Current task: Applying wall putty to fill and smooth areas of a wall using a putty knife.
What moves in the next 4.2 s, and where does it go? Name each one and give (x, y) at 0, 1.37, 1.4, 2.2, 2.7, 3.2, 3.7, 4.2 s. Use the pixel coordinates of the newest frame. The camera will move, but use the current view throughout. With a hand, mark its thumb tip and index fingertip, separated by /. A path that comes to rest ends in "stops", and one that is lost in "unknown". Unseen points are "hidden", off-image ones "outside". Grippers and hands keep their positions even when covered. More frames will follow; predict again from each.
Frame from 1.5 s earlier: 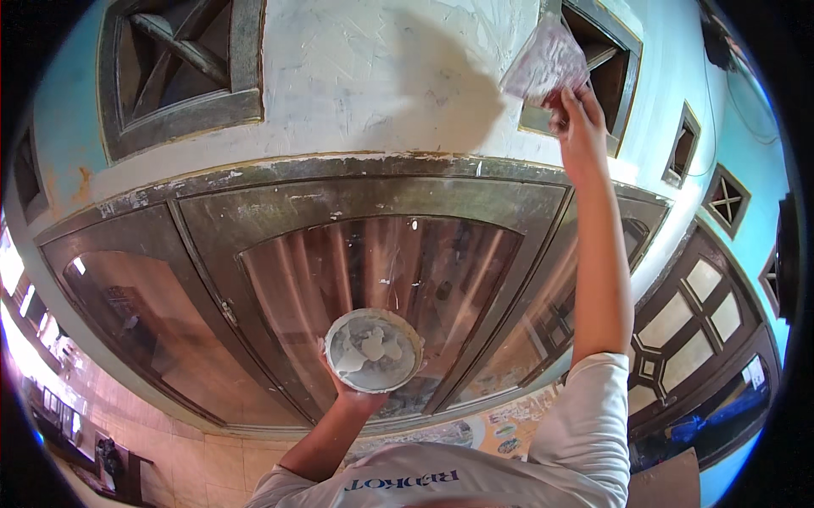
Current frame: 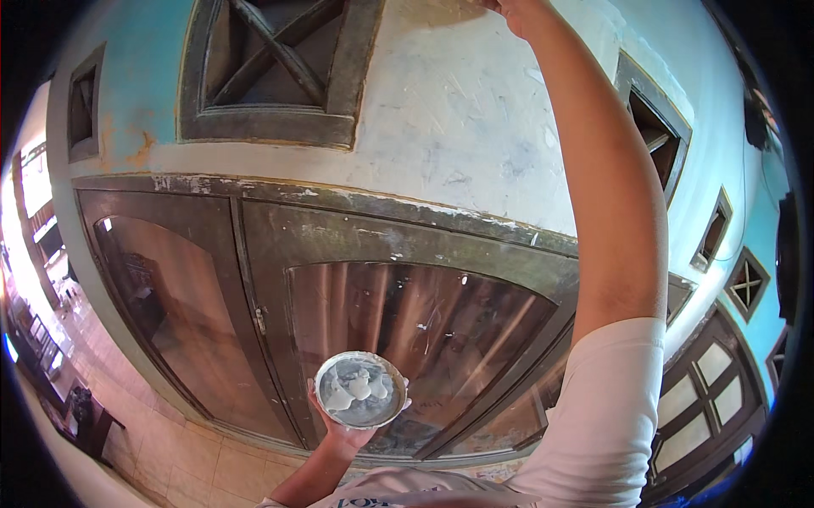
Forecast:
round tub of white putty: (360, 390) (335, 386) (334, 387) (340, 387) (340, 389) (347, 391) (361, 393) hidden
left hand: (311, 378)/(370, 361) (286, 377)/(340, 358) (286, 377)/(338, 358) (290, 376)/(350, 359) (289, 378)/(347, 359) (297, 381)/(349, 363) (310, 379)/(364, 367) unknown

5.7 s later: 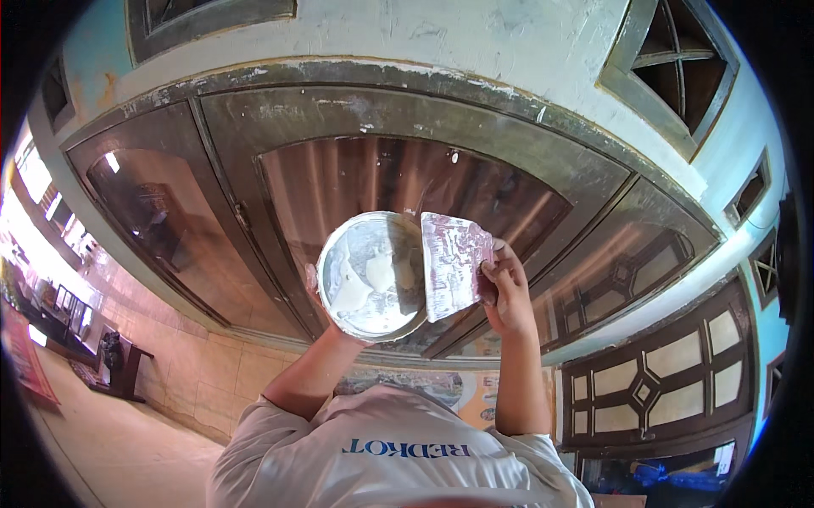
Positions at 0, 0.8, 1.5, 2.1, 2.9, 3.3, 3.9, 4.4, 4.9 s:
round tub of white putty: (375, 277) (374, 326) (403, 321) (379, 296) (379, 290) (377, 294) (376, 298) (382, 289) (392, 286)
red putty knife: (455, 264) (479, 220) (474, 262) (450, 280) (455, 261) (443, 262) (415, 274) (450, 268) (437, 264)
left hand: (294, 269)/(366, 227) (296, 307)/(376, 282) (324, 284)/(393, 268) (308, 286)/(370, 251) (312, 283)/(362, 246) (305, 290)/(365, 249) (308, 287)/(372, 247) (309, 280)/(361, 245) (326, 272)/(376, 245)
right hand: (485, 261)/(480, 245) (504, 246)/(511, 233) (497, 286)/(506, 269) (489, 280)/(485, 262) (481, 277)/(481, 269) (474, 271)/(470, 261) (450, 276)/(445, 268) (474, 281)/(481, 274) (477, 275)/(481, 276)

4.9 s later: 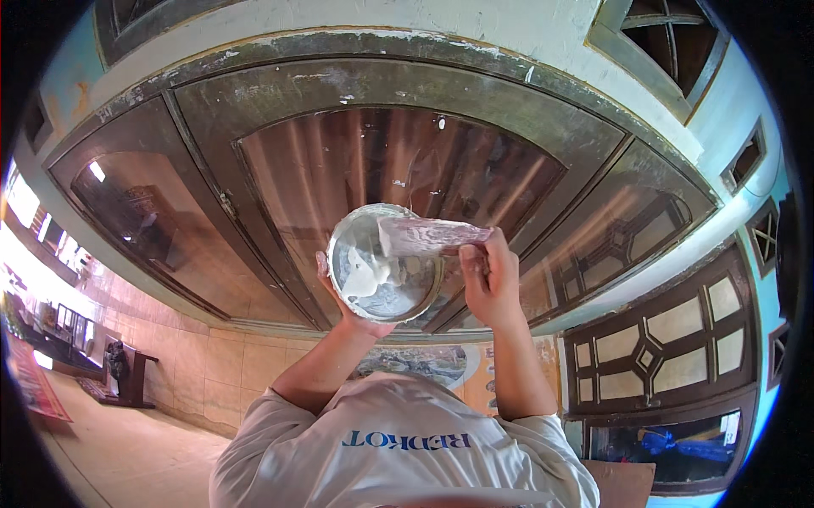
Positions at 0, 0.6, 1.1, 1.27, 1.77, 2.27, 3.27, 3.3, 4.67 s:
round tub of white putty: (385, 263) (402, 261) (418, 254) (422, 249) (413, 206) (385, 228) (348, 237) (346, 238) (366, 251)
red putty knife: (430, 236) (459, 265) (476, 229) (482, 206) (468, 36) outside outside outside outside
left hand: (316, 254)/(365, 221) (345, 248)/(398, 225) (359, 242)/(417, 217) (360, 234)/(416, 210) (337, 196)/(403, 164) (320, 217)/(378, 190) (293, 226)/(348, 203) (291, 227)/(346, 203) (316, 233)/(373, 216)
right hand: (472, 245)/(476, 245) (498, 252)/(484, 246) (503, 240)/(510, 204) (510, 219)/(503, 198) (515, 26)/(522, 18) outside outside outside unknown

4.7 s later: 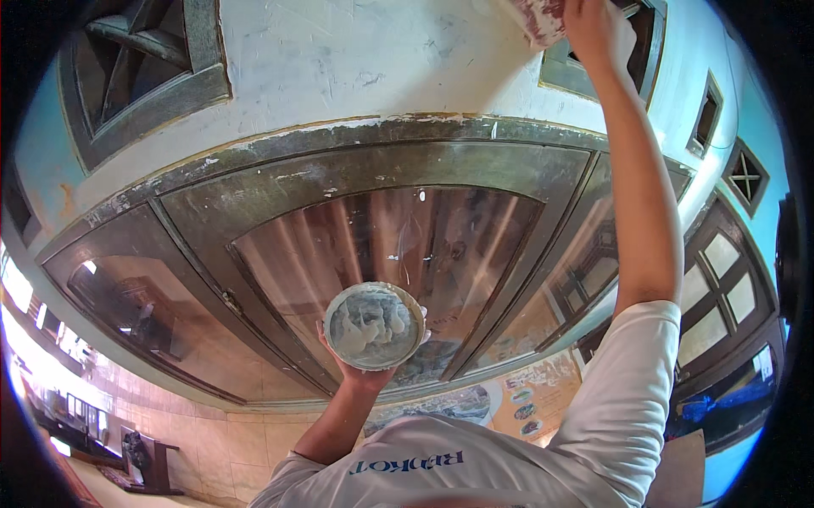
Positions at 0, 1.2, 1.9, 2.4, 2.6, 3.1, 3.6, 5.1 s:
round tub of white putty: (373, 326) (402, 318) (399, 323) (400, 327) (390, 333) (361, 350) (369, 348) (374, 353)
red putty knife: (539, 18) outside outside (417, 30) (382, 17) outside outside (303, 23)
left hand: (322, 319)/(372, 293) (349, 317)/(396, 285) (347, 322)/(395, 291) (341, 324)/(389, 294) (334, 330)/(382, 302) (310, 349)/(348, 322) (317, 345)/(360, 320) (318, 346)/(374, 320)
right hand: outside outside outside (459, 7)/outside outside outside outside outside

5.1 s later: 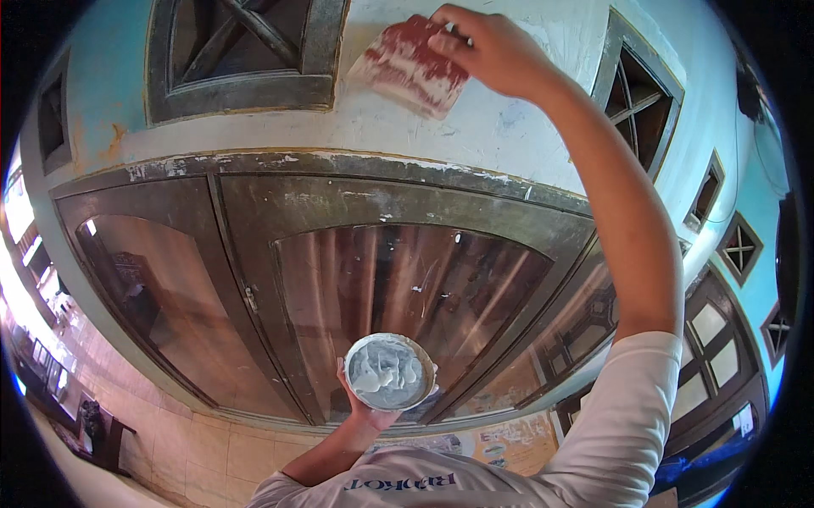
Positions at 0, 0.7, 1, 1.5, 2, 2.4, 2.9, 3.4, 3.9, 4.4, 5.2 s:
round tub of white putty: (389, 372) (374, 373) (377, 373) (383, 373) (384, 376) (382, 377) (373, 383) (383, 374) (403, 385) (433, 392) (468, 358)
red putty knife: (411, 66) (417, 40) (420, 28) (427, 9) (406, 27) (398, 45) (384, 169) (536, 125) (475, 348) (484, 370) (513, 345)
left hand: (336, 357)/(394, 342) (320, 365)/(377, 342) (325, 363)/(379, 343) (329, 362)/(388, 343) (328, 364)/(382, 346) (328, 365)/(381, 347) (322, 370)/(369, 355) (330, 361)/(386, 346) (349, 371)/(398, 354) (388, 373)/(434, 362) (418, 344)/(463, 321)
right hand: (440, 37)/(450, 28) outside (444, 60)/(440, 54) (447, 47)/(438, 37) (422, 65)/(416, 52) (434, 76)/(437, 76) (433, 189)/(438, 192) (553, 165)/(563, 180) (497, 352)/(501, 357) (506, 368)/(503, 366) (532, 340)/(532, 336)

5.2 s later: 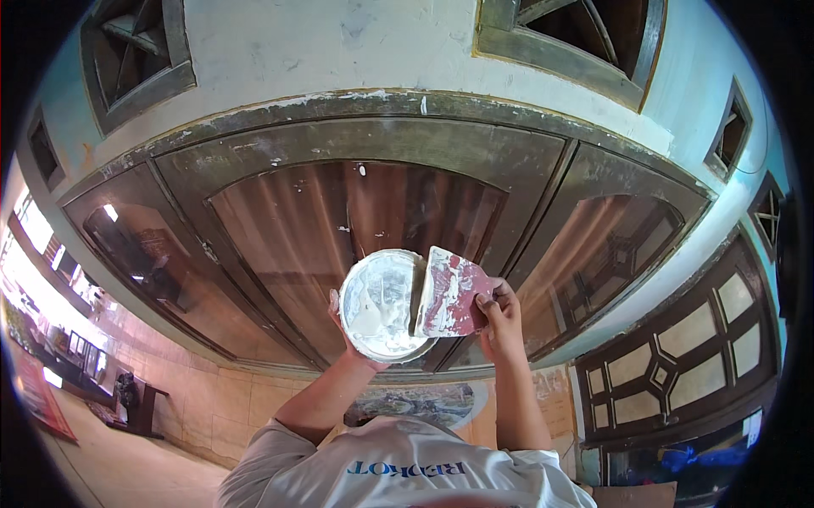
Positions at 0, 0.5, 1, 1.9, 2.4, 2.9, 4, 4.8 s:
round tub of white putty: (389, 306) (399, 317) (395, 310) (381, 312) (377, 310) (379, 307) (396, 317) (380, 291)
red putty knife: (455, 295) (501, 259) (468, 287) (491, 273) (452, 270) (457, 275) (415, 298) (437, 276)
left hand: (327, 288)/(387, 264) (335, 298)/(403, 276) (330, 301)/(387, 271) (322, 296)/(394, 270) (308, 310)/(367, 270) (311, 295)/(366, 268) (356, 271)/(416, 280) (321, 280)/(376, 256)
right hand: (481, 291)/(482, 286) (526, 276)/(529, 275) (491, 311)/(492, 311) (504, 293)/(504, 286) (473, 294)/(478, 280) (477, 301)/(484, 288) (449, 303)/(437, 286) (463, 271)/(466, 264)

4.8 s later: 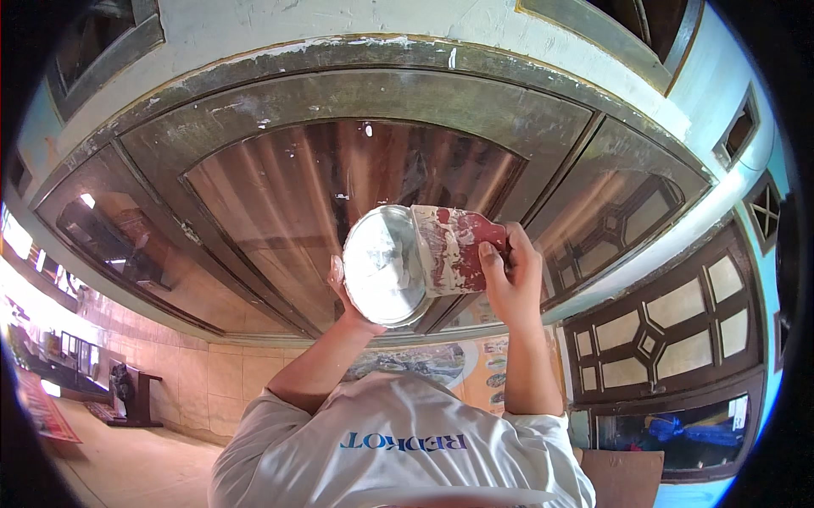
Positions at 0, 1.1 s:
round tub of white putty: (389, 265) (411, 286)
red putty knife: (455, 250) (431, 254)
left hand: (323, 256)/(383, 226) (369, 230)/(435, 243)
right hand: (484, 246)/(487, 238) (461, 239)/(464, 226)

